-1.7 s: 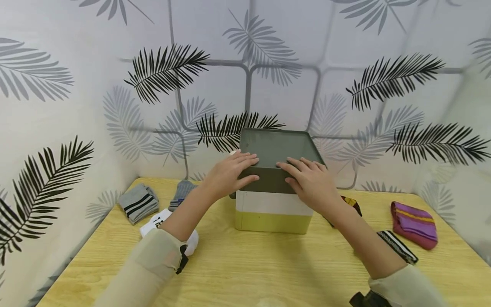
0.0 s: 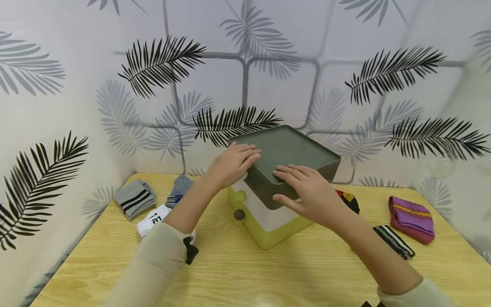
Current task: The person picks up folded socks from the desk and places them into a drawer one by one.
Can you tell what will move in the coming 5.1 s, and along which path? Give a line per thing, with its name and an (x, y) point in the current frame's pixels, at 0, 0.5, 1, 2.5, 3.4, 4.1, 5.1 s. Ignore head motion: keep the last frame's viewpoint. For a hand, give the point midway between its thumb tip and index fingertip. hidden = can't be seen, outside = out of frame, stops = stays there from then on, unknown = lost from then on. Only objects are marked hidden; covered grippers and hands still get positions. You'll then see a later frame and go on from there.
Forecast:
three-tier drawer cabinet: (280, 182) (281, 182) (276, 184) (274, 177) (271, 176) (267, 170) (267, 170)
dark green drawer with white knob: (257, 182) (251, 176) (261, 181) (282, 177) stops
white drawer with yellow-green knob: (247, 199) (247, 198) (257, 204) (275, 200) (270, 199) (254, 200) (254, 200)
left hand: (260, 156) (251, 146) (253, 153) (261, 161) (257, 140) unknown
right hand: (274, 183) (267, 180) (284, 180) (298, 168) (295, 167) (277, 186) (267, 177)

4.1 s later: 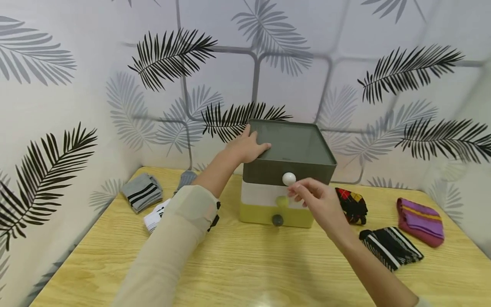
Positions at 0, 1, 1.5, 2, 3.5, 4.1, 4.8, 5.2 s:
dark green drawer with white knob: (288, 174) (289, 176) (292, 185) (294, 196) (293, 210) stops
right hand: (287, 184) (277, 175) (280, 192) (285, 210) (361, 215) (409, 198) (383, 232) (385, 232)

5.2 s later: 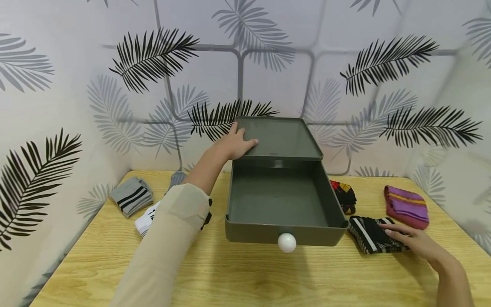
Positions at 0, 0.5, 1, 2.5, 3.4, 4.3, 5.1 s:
black socks with white stripes: (377, 235) (378, 237) (372, 239) (371, 243) (367, 183) (284, 185) (258, 202)
right hand: (372, 220) (367, 225) (362, 226) (361, 222) (367, 168) (285, 165) (260, 193)

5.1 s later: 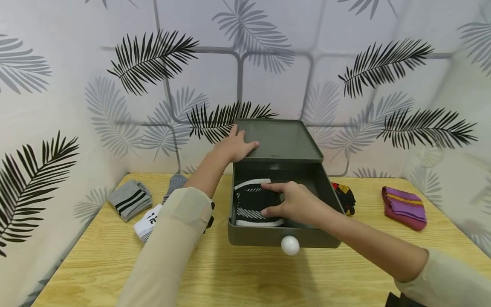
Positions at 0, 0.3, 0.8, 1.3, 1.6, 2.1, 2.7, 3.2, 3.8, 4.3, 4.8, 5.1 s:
black, red and yellow argyle socks: (344, 199) (344, 199) (344, 199) (344, 199) (344, 199) (344, 198) (345, 199) (346, 204) (348, 208) (349, 203) (356, 188) (358, 176)
right hand: (261, 195) (259, 196) (271, 183) (348, 141) (344, 168) (333, 186) (332, 193) (331, 197) (334, 196) (341, 193) (352, 177) (357, 166)

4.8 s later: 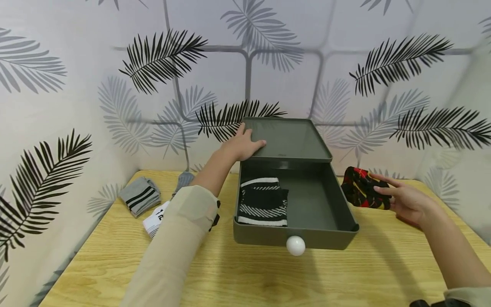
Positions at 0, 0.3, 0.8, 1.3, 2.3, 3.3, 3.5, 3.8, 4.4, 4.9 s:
dark green drawer with white knob: (292, 207) (292, 207) (292, 207) (292, 207) (292, 207) (292, 207) (292, 207) (291, 208) (292, 204) (291, 197)
black, red and yellow argyle socks: (366, 188) (367, 176) (367, 161) (359, 161) (305, 201) (309, 202) stops
right hand: (362, 178) (367, 166) (369, 151) (359, 150) (300, 189) (292, 232) (281, 256) (279, 241) (277, 229) (275, 214)

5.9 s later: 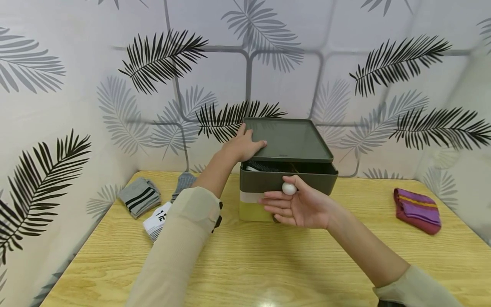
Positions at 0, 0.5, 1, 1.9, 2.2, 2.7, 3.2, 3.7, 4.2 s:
white drawer with yellow-green knob: (265, 198) (265, 198) (265, 198) (282, 193) (282, 197) (283, 202) (285, 209) (288, 220) (291, 227)
right hand: (272, 183) (270, 173) (270, 174) (268, 195) (269, 199) (271, 211) (273, 224) (274, 245) (276, 257)

